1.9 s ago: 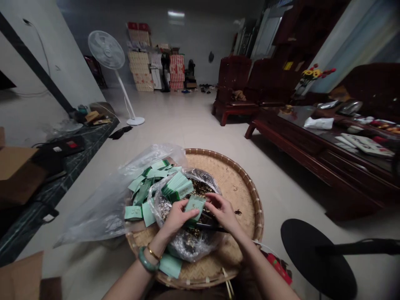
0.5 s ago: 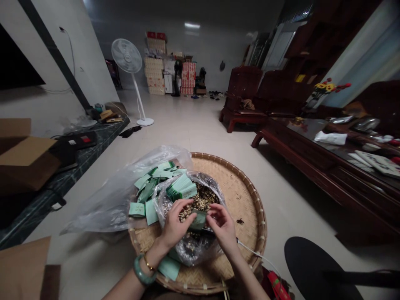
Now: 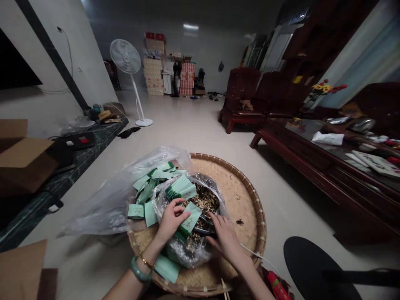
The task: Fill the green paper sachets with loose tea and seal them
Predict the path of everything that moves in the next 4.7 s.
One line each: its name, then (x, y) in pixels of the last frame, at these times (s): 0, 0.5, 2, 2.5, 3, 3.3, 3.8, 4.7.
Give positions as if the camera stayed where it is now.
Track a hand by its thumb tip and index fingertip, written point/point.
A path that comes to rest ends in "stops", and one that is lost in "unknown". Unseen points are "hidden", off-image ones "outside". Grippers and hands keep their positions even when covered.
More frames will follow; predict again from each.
black handheld heat sealer: (206, 232) (216, 212) (204, 221) (208, 220) (209, 217) (210, 219) (208, 234) (216, 236)
green paper sachet: (190, 217) (189, 219) (165, 178) hidden hidden hidden hidden hidden
green paper sachet: hidden hidden hidden hidden hidden hidden (187, 195) (192, 202)
left hand: (191, 211)/(186, 202) (191, 214)/(179, 192) (160, 179)/(164, 178) (175, 186)/(174, 179) (182, 195)/(186, 193) (180, 196)/(180, 196) (179, 197)/(180, 194) (188, 201)/(187, 200)
right hand: (209, 234)/(206, 213) (214, 219)/(213, 208) (206, 214)/(204, 214) (209, 218)/(207, 219) (208, 217)/(205, 219) (213, 225)/(210, 213) (214, 246)/(205, 224) (201, 195)/(200, 183)

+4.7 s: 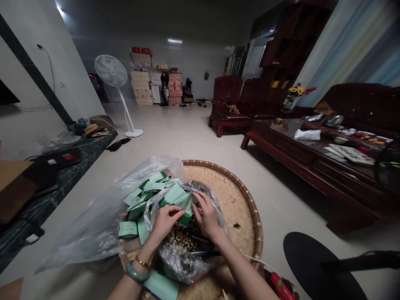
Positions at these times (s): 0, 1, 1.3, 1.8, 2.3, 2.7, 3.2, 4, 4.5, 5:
green paper sachet: (187, 212) (193, 210) (193, 212) (192, 217) (188, 216) (181, 210) (176, 200) (179, 209) (185, 213) (185, 214)
left hand: (182, 212)/(182, 211) (186, 213)/(185, 212) (184, 209)/(187, 209) (181, 214)/(183, 206) (186, 222)/(191, 206) (186, 214)/(180, 202) (183, 204)/(178, 198) (184, 214)/(179, 202) (187, 218)/(185, 203) (188, 220)/(187, 204)
right hand: (196, 204)/(193, 191) (199, 212)/(197, 209) (198, 213)/(195, 213) (201, 211)/(191, 218) (190, 210)/(186, 219) (203, 223)/(197, 206) (198, 227)/(186, 213) (201, 209)/(195, 200) (203, 209)/(196, 195) (199, 210)/(189, 203)

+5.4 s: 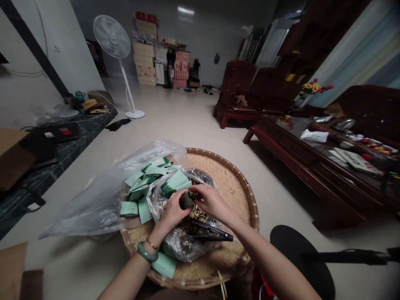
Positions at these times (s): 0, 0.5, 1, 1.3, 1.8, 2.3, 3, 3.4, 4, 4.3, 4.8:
green paper sachet: (186, 201) (186, 201) (185, 201) (185, 201) (187, 200) (187, 203) (183, 201) (182, 203) (180, 197) (177, 200) (182, 199)
left hand: (189, 206)/(188, 191) (188, 205)/(187, 191) (188, 204)/(188, 191) (186, 204)/(189, 192) (185, 201)/(186, 197) (192, 208)/(193, 202) (185, 206)/(185, 202) (185, 208)/(187, 202) (178, 198)/(181, 192) (173, 196)/(176, 188) (175, 197)/(180, 198)
right hand: (198, 200)/(187, 191) (200, 190)/(193, 182) (194, 196)/(190, 195) (190, 203)/(185, 198) (194, 203)/(192, 189) (192, 193)/(193, 194) (203, 199)/(196, 200) (203, 202)/(199, 202) (202, 205)/(198, 202) (202, 204)/(198, 203) (194, 193)/(191, 192)

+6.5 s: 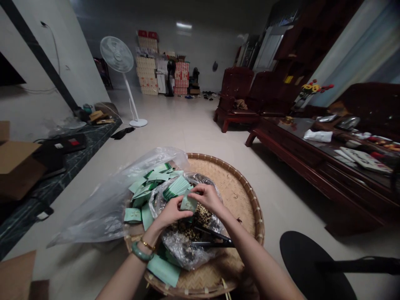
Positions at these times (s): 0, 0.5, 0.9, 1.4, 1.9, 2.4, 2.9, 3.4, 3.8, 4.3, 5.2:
black handheld heat sealer: (214, 239) (214, 239) (214, 239) (208, 237) (213, 231) (205, 207) (208, 201) (206, 203) (206, 202) (206, 203) hidden
green paper sachet: (188, 204) (188, 203) (190, 208) (182, 200) (182, 200) (190, 212) (194, 212) (191, 212) stops
left hand: (193, 214)/(193, 203) (193, 214)/(191, 208) (198, 217)/(195, 210) (191, 204)/(189, 199) (191, 206)/(189, 201) (200, 224)/(199, 216) (201, 224)/(198, 219) (201, 217)/(198, 215) (202, 216)/(199, 214) (202, 215)/(198, 215) (199, 215)/(198, 208)
right hand: (188, 194)/(189, 197) (200, 192)/(198, 189) (189, 197)/(191, 200) (213, 242)/(207, 227) (214, 241)/(209, 224) (202, 216)/(200, 202) (209, 208)/(207, 198) (205, 209)/(202, 201) (206, 207)/(202, 201) (205, 208)/(202, 201) (200, 204)/(200, 206)

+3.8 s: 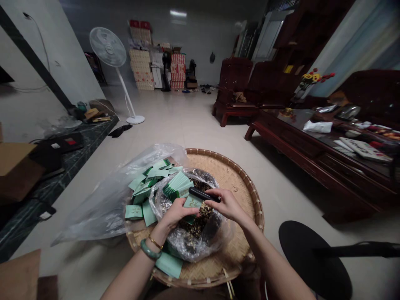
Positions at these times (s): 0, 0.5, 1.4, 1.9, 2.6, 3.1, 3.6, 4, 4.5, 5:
black handheld heat sealer: (206, 197) (206, 198) hidden hidden (205, 216) (203, 219) (207, 220) stops
green paper sachet: (192, 206) (192, 206) (191, 206) (191, 218) hidden hidden hidden hidden hidden hidden
green paper sachet: hidden hidden hidden hidden hidden (185, 193) (195, 189) (197, 196) (200, 196) (200, 202)
left hand: (202, 211)/(199, 209) (202, 210)/(198, 209) (199, 210)/(198, 203) (195, 203)/(195, 212) (177, 193)/(178, 183) (176, 194)/(176, 194) (185, 197)/(187, 199) (189, 201)/(191, 203) stops
right hand: (206, 202)/(202, 195) (205, 202)/(202, 196) (200, 199)/(200, 201) (200, 208)/(204, 200) (210, 225)/(206, 205) (209, 228)/(205, 211) (206, 196)/(206, 181) (205, 195)/(203, 192) (204, 197)/(206, 202) (200, 204)/(200, 210)

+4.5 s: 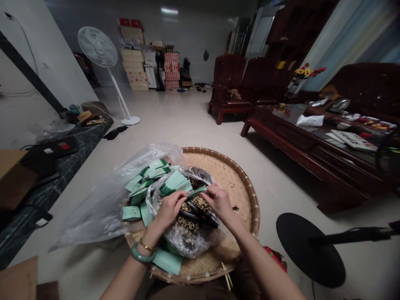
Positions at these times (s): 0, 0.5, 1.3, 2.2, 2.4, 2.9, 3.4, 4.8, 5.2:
green paper sachet: (196, 193) (196, 199) (197, 200) (179, 196) (179, 197) (179, 197) (180, 198) stops
left hand: (185, 198)/(188, 198) (185, 198)/(189, 198) (189, 208)/(196, 191) (181, 200)/(180, 188) (180, 202)/(181, 188) (180, 202)/(181, 189) (182, 203)/(182, 189) (184, 203)/(182, 190) (184, 203)/(184, 192)
right hand: (200, 194)/(202, 199) (195, 201)/(197, 208) (195, 199)/(188, 200) (202, 201)/(186, 196) (200, 206)/(184, 195) (200, 207)/(189, 201) (196, 195)/(194, 191) (188, 195)/(174, 191) (189, 194)/(177, 187)

